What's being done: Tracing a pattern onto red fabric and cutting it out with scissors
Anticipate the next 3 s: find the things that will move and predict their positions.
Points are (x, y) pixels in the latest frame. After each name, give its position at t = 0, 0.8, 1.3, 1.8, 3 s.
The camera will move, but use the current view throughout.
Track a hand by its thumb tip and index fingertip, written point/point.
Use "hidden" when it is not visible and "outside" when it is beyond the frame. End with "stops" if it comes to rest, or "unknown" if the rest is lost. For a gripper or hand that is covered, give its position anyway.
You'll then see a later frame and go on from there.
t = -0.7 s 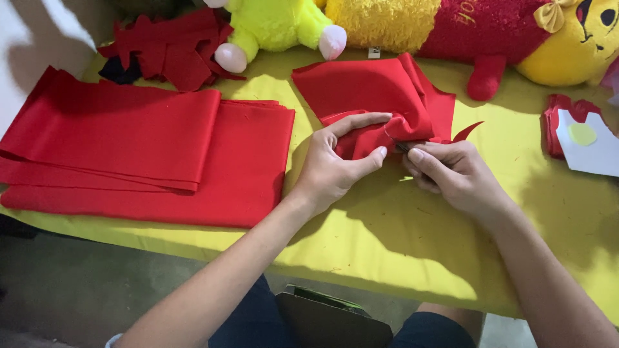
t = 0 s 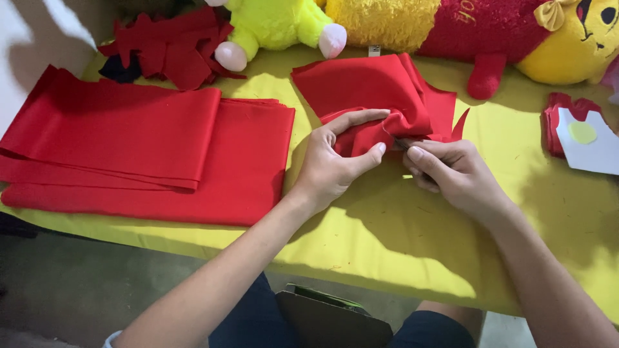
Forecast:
left hand: (388, 146)/(387, 107) (392, 151)/(391, 108) (392, 153)/(391, 108) (393, 153)/(393, 108) (381, 132)/(376, 114)

